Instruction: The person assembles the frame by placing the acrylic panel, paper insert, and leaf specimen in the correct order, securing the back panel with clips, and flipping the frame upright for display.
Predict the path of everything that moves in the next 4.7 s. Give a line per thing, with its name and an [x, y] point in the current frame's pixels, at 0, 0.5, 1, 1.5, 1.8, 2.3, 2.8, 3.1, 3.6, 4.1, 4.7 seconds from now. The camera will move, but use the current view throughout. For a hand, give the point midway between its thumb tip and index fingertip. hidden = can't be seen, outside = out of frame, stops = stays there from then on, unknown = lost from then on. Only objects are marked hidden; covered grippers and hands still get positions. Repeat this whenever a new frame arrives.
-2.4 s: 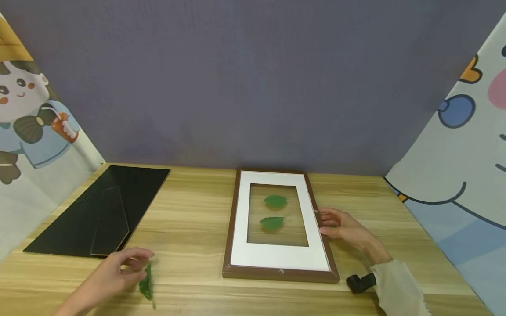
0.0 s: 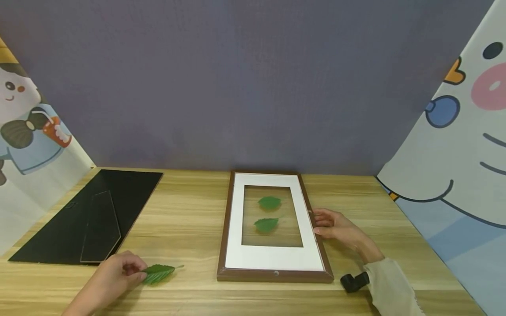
green leaf with stem: [158, 274] [164, 265] [169, 256] [178, 248] [185, 245] [200, 238] [212, 235] [221, 234] [239, 233] [255, 233] [268, 233]
left hand: [146, 277] [151, 272] [156, 266] [166, 257] [175, 253] [190, 245] [202, 241] [211, 239] [230, 236] [246, 234] [261, 234]

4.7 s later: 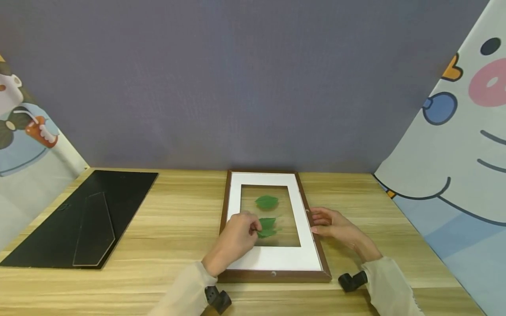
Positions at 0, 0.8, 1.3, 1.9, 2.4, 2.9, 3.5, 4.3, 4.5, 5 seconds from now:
green leaf with stem: [266, 233] [265, 227] [272, 231] [278, 232] stops
left hand: [258, 235] [259, 229] [270, 237] [274, 240] [274, 241] [264, 240] [227, 231] [159, 219] [137, 219] [98, 219]

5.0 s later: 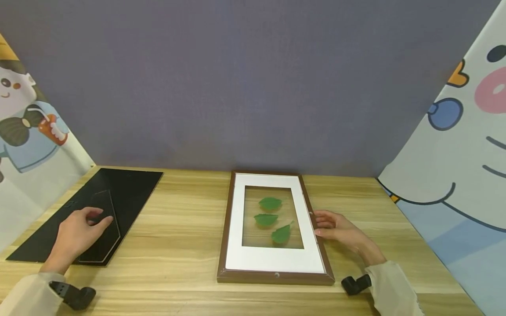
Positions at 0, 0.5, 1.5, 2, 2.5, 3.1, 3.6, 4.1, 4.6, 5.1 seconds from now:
black back panel with stand: [95, 214] [95, 214] [95, 214] [111, 216] [120, 217] [133, 218] [139, 220] [146, 221] [164, 221] [176, 220]
left hand: [104, 216] [78, 217] [56, 225] [68, 226] [81, 227] [95, 227] [105, 232] [113, 234] [132, 235] [145, 234]

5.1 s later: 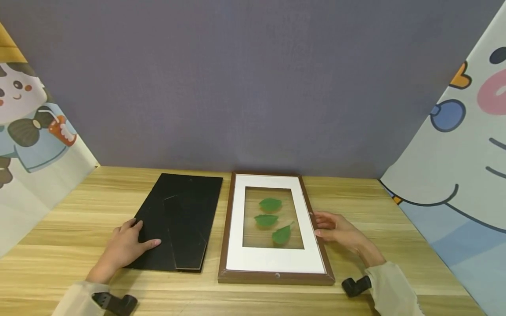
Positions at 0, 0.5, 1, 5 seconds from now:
left hand: [149, 233] [142, 221] [131, 219] unknown

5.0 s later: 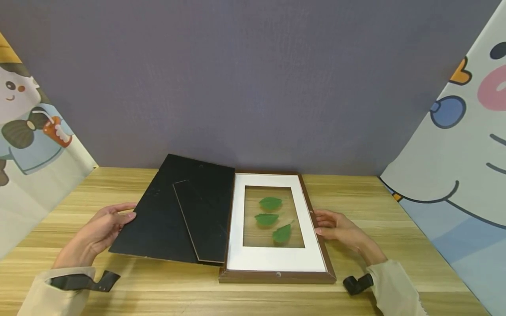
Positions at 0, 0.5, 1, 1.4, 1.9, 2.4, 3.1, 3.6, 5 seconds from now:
black back panel with stand: hidden hidden hidden [215, 207] [224, 207] [238, 208] [257, 211] [265, 213] [264, 217]

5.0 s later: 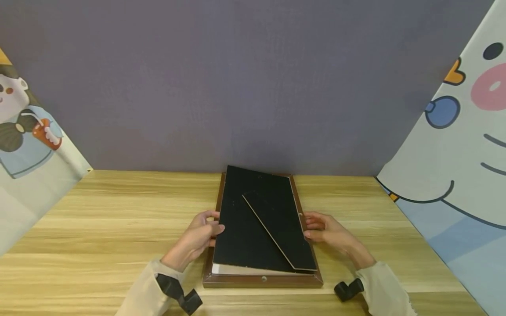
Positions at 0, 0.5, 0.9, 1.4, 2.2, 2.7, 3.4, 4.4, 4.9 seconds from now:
left hand: [223, 223] [221, 226] [222, 227] [223, 226] [221, 215] [221, 214] [215, 209] [226, 216] [225, 216]

